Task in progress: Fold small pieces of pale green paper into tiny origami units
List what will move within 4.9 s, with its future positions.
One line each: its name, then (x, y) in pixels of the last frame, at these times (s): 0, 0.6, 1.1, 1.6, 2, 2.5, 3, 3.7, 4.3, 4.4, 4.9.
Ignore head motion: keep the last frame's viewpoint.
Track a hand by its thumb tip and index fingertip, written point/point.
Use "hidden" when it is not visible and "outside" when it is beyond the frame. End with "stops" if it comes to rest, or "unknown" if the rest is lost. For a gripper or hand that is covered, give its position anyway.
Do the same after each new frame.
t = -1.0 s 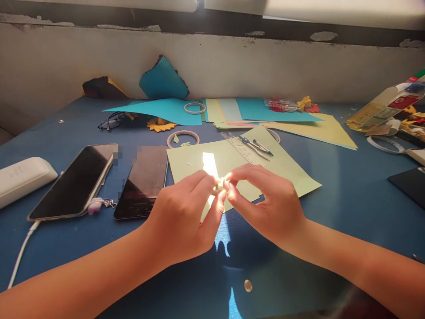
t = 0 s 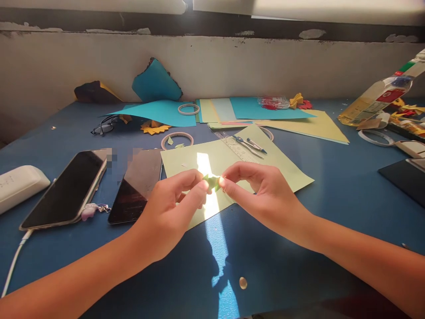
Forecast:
small folded pale green origami piece: (212, 182) (219, 187) (212, 177) (215, 182) (217, 185) (216, 186) (215, 187) (214, 185) (216, 193) (215, 193) (218, 235)
left hand: (207, 185)/(206, 208) (202, 189)/(214, 194) (199, 188)/(201, 191) (204, 196)/(202, 199) (200, 189)/(212, 184) (205, 189)/(212, 193) (210, 185)/(207, 193) (211, 184)/(208, 193) (211, 190)/(215, 199) (210, 187)/(216, 195) (188, 174)/(191, 184)
right hand: (224, 184)/(221, 192) (227, 188)/(236, 200) (232, 178)/(218, 175) (235, 188)/(226, 194) (225, 189)/(226, 194) (224, 187)/(220, 192) (222, 188)/(215, 184) (224, 190)/(214, 185) (221, 200)/(210, 190) (221, 199)/(210, 187) (216, 175)/(213, 180)

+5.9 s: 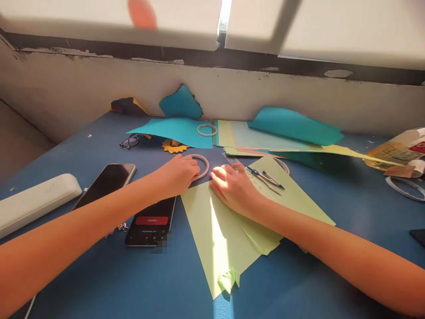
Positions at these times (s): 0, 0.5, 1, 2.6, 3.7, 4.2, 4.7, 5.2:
small folded pale green origami piece: (228, 280) (228, 280) (228, 280) (228, 280) (228, 280) (228, 280) (228, 280) (243, 279)
left hand: (194, 177)/(194, 181) (181, 170)/(185, 179) (196, 176)/(196, 181) (206, 176)/(201, 180) (205, 176)/(199, 180) unknown
right hand: (214, 183)/(212, 182) (209, 177)/(204, 177) (213, 180)/(209, 181) (208, 176)/(209, 180) (208, 177)/(209, 180) (209, 180)/(207, 183) (245, 186)/(231, 193) (255, 211)/(249, 216)

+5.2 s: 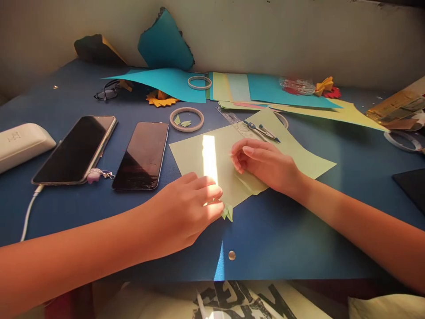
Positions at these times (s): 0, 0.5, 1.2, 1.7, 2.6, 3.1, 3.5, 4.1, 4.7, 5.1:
small folded pale green origami piece: (227, 213) (225, 189) (225, 189) (225, 189) (225, 189) (225, 188) (219, 177) (219, 177) (220, 173) (222, 178)
left hand: (220, 212)/(221, 212) (219, 182)/(216, 192) (204, 178)/(214, 181) (205, 179)/(208, 190) (197, 165)/(198, 175) (195, 161)/(196, 169) (201, 165)/(201, 179) (217, 178)/(213, 182) (218, 170)/(214, 180) (218, 175)/(218, 183)
right hand: (243, 149)/(237, 156) (239, 157)/(237, 170) (235, 159)/(216, 168) (234, 163)/(216, 170) (236, 174)/(231, 151) (236, 190)/(220, 148) (229, 182)/(225, 140) (227, 185)/(226, 137) (231, 186)/(224, 164) (234, 186)/(226, 162)

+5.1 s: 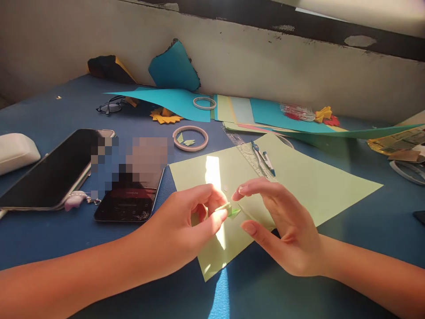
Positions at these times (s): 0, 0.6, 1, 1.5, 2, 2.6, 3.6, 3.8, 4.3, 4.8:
small folded pale green origami piece: (230, 211) (226, 209) (222, 208) (219, 198) (228, 203) (226, 208) (228, 206) (229, 207) (226, 207) (229, 217)
left hand: (228, 210)/(226, 219) (225, 211)/(227, 221) (227, 210)/(224, 219) (218, 202)/(218, 204) (223, 203)/(220, 206) (229, 213)/(228, 219) (226, 210)/(226, 218) (225, 207)/(224, 215) (224, 208)/(221, 214) (217, 220)/(224, 218)
right hand: (247, 225)/(241, 197) (246, 218)/(236, 220) (247, 222)/(231, 217) (254, 220)/(227, 206) (240, 211)/(232, 196) (237, 212)/(237, 214) (239, 208)/(232, 199) (242, 211)/(231, 205) (248, 217)/(232, 216) (256, 213)/(237, 210)

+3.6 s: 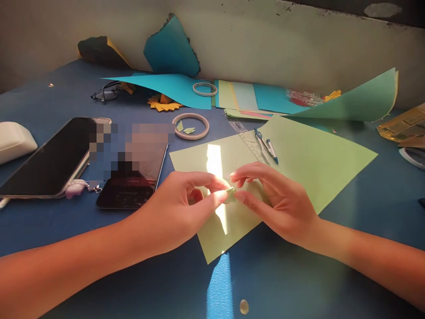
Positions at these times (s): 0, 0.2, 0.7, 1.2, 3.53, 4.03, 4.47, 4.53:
small folded pale green origami piece: (229, 193) (230, 194) (227, 193) (229, 203) (228, 227) stops
left hand: (227, 196)/(227, 204) (225, 194)/(225, 202) (225, 194)/(221, 200) (217, 206)/(225, 204) (197, 136)/(194, 127) (187, 143)/(188, 150) unknown
right hand: (240, 194)/(234, 185) (243, 197)/(232, 191) (249, 203)/(233, 202) (257, 199)/(238, 195) (200, 141)/(195, 143) (202, 149)/(200, 150) (258, 155)/(232, 165) (260, 159)/(232, 170)

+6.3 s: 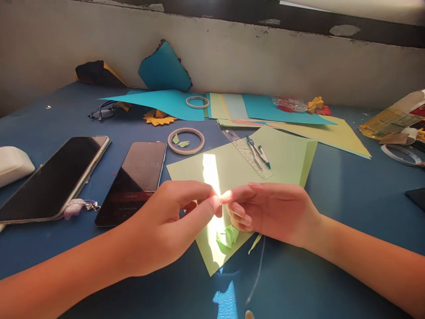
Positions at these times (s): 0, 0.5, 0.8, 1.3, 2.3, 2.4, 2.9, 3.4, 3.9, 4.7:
small folded pale green origami piece: (227, 237) (227, 237) (227, 237) (234, 223) (228, 213) (231, 217) (232, 218) (231, 221) (231, 224) hidden
left hand: (218, 199)/(209, 229) (208, 202)/(196, 222) (197, 186)/(196, 189) (223, 228)/(232, 230) (222, 206)/(230, 216) (221, 211)/(233, 218) (224, 213)/(233, 222) (222, 218)/(235, 220) (230, 215)/(236, 224) (230, 219)/(244, 223)
right hand: (249, 185)/(226, 200) (252, 186)/(235, 205) (257, 223)/(234, 190) (253, 214)/(238, 182) (272, 239)/(246, 217) (268, 238)/(240, 221) (259, 233)/(237, 230) (266, 240)/(242, 229) (257, 244)/(239, 234) (253, 245)/(239, 228)

